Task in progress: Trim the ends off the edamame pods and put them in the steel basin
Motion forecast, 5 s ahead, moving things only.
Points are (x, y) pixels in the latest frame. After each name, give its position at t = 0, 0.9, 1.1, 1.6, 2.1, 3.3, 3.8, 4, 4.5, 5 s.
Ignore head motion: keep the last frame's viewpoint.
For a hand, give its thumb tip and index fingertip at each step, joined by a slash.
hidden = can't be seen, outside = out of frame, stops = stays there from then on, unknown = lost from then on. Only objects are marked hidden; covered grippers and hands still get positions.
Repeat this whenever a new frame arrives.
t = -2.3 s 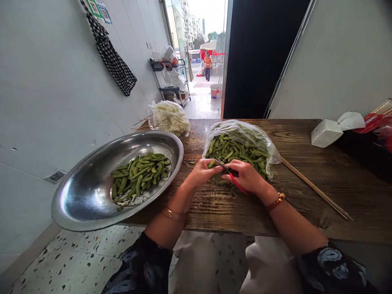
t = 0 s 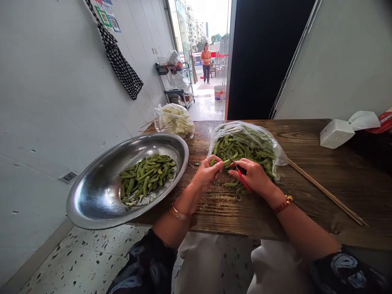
red-handled scissors: (240, 171) (240, 174) (239, 174) (236, 161) (240, 171) (276, 166) (280, 174) (281, 175) (249, 158) (245, 159)
handful of green edamame pods: (216, 163) (216, 163) (214, 162) (217, 163) (154, 146) hidden hidden hidden hidden hidden
left hand: (227, 162)/(221, 165) (226, 162)/(222, 165) (223, 161)/(221, 164) (223, 158)/(220, 164) (167, 148)/(167, 147) (222, 202)/(225, 192) (249, 185)/(252, 170) (234, 180)/(242, 171) (223, 160)/(225, 149) (222, 152)/(226, 157)
right hand: (229, 173)/(230, 168) (229, 174)/(232, 170) (229, 175)/(231, 171) (232, 166)/(236, 158) (236, 172)/(238, 164) (277, 159)/(268, 158) (284, 165)/(271, 165) (282, 166)/(271, 166) (239, 157)/(241, 152) (235, 159)/(237, 152)

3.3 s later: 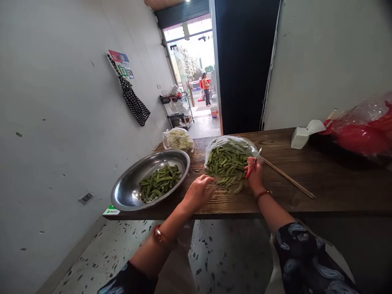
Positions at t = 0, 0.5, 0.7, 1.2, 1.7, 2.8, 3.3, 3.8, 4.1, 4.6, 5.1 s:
red-handled scissors: (253, 163) (256, 169) (256, 169) (232, 159) (229, 160) (220, 167) (220, 167) stops
left hand: (214, 188)/(216, 182) (237, 180)/(239, 170) (226, 178)/(231, 171) (216, 163)/(216, 155) (213, 157)/(217, 161) (215, 163)/(218, 166) (216, 164)/(219, 165) (217, 163)/(219, 165) (218, 163)/(219, 166) (217, 164)/(218, 169) (216, 164)/(215, 170)
right hand: (251, 158)/(248, 159) (256, 162)/(251, 164) (254, 162)/(250, 164) (225, 159)/(227, 156) (223, 161)/(224, 156) (216, 171)/(216, 165) (216, 170)/(216, 164) (216, 172)/(216, 164) (216, 171)/(216, 164) (216, 172)/(216, 167) (216, 173)/(217, 169)

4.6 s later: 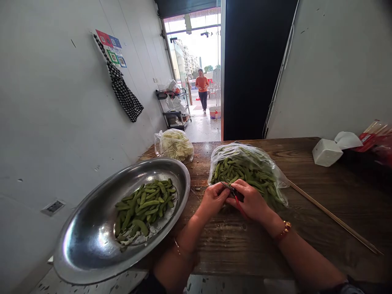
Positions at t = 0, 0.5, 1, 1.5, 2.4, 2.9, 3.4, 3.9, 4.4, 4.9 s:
red-handled scissors: (236, 195) (235, 196) (235, 199) (236, 199) (239, 191) (240, 193) (239, 194) (245, 189) (244, 189) (241, 192)
handful of green edamame pods: (225, 189) (222, 188) (221, 190) (223, 191) (218, 182) (222, 185) (223, 185) (213, 190) (226, 196) (220, 186)
left hand: (232, 190)/(232, 196) (230, 189)/(227, 197) (229, 190)/(229, 198) (230, 191)/(230, 199) (218, 179)/(216, 179) (224, 183)/(224, 183) (224, 182)/(224, 183) (218, 181)/(217, 183) (229, 201)/(228, 199) (228, 184)/(228, 184)
right hand: (227, 199)/(227, 191) (227, 200)/(227, 193) (228, 201)/(230, 199) (229, 203)/(234, 202) (231, 195)/(233, 187) (230, 196)/(231, 186) (230, 196)/(232, 190) (235, 189)/(236, 182) (234, 189)/(236, 182) (231, 195)/(233, 185)

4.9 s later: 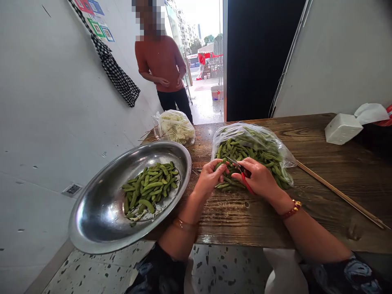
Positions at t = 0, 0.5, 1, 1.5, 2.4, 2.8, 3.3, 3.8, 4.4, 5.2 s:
handful of green edamame pods: (220, 167) (224, 171) (221, 167) (217, 164) (222, 165) (213, 161) (224, 170) (226, 172) (219, 166) (223, 167)
left hand: (229, 165)/(229, 165) (236, 172)/(237, 171) (230, 168)/(228, 167) (223, 163)/(219, 162) (229, 166)/(226, 167) (218, 159)/(213, 162) (228, 173)/(228, 173) (227, 180)/(229, 177) (230, 168)/(228, 170) (236, 170)/(231, 173)
right hand: (232, 176)/(234, 165) (231, 179)/(232, 170) (233, 174)/(234, 169) (231, 175)/(234, 166) (232, 174)/(234, 170) (238, 167)/(239, 163) (237, 167)/(239, 163) (236, 167)/(238, 163) (232, 177)/(234, 168) (228, 180)/(230, 174)

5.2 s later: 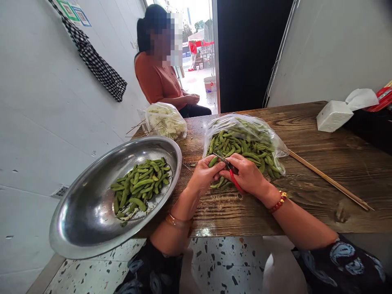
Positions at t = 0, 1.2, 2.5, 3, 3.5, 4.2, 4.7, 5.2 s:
red-handled scissors: (231, 169) (234, 167) (242, 161) (242, 160) (240, 162) (233, 168) stops
handful of green edamame pods: (214, 161) (203, 156) (207, 162) (230, 174) (212, 159) (213, 160) (210, 157) (210, 157)
left hand: (227, 163)/(222, 166) (211, 153)/(207, 155) (212, 154)/(210, 159) (231, 179)/(230, 177) (223, 163)/(219, 161) (226, 163)/(222, 163) (223, 162)/(219, 164) (222, 162)/(218, 164)
right hand: (220, 173)/(222, 167) (223, 169)/(225, 161) (230, 160)/(232, 155) (230, 159)/(231, 154) (228, 163)/(230, 155) (222, 172)/(225, 164) (222, 172)/(227, 170) (221, 173)/(225, 171)

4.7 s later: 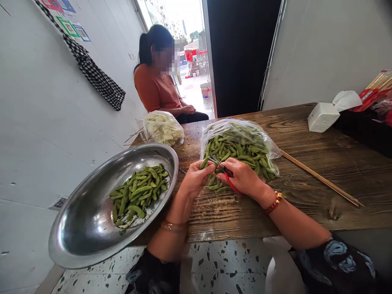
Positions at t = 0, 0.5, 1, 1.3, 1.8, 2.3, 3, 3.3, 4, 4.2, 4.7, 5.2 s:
red-handled scissors: (225, 172) (226, 173) (228, 172) (228, 173) (229, 173) (236, 179) (253, 188) (269, 186) (335, 197) (333, 196) (329, 197) (328, 197)
handful of green edamame pods: (205, 163) (206, 162) (197, 160) (203, 162) (206, 163) (213, 168) (237, 172) (200, 156) hidden hidden hidden hidden
left hand: (218, 167)/(215, 169) (216, 167)/(213, 169) (206, 161)/(201, 160) (215, 164)/(210, 163) (217, 164)/(215, 165) (225, 169)/(221, 172) (253, 178)/(243, 182) (209, 163)/(205, 168) (267, 222)/(268, 199) (312, 255)/(311, 212) (261, 182)/(261, 169) (261, 176)/(270, 165)
right hand: (217, 176)/(222, 174) (217, 177)/(221, 175) (218, 176)/(219, 169) (217, 177)/(219, 169) (219, 175)/(224, 173) (225, 181)/(230, 179) (244, 189)/(243, 185) (258, 182)/(254, 176) (336, 186)/(316, 179) (330, 185)/(313, 178) (327, 186)/(309, 179) (322, 187)/(307, 179)

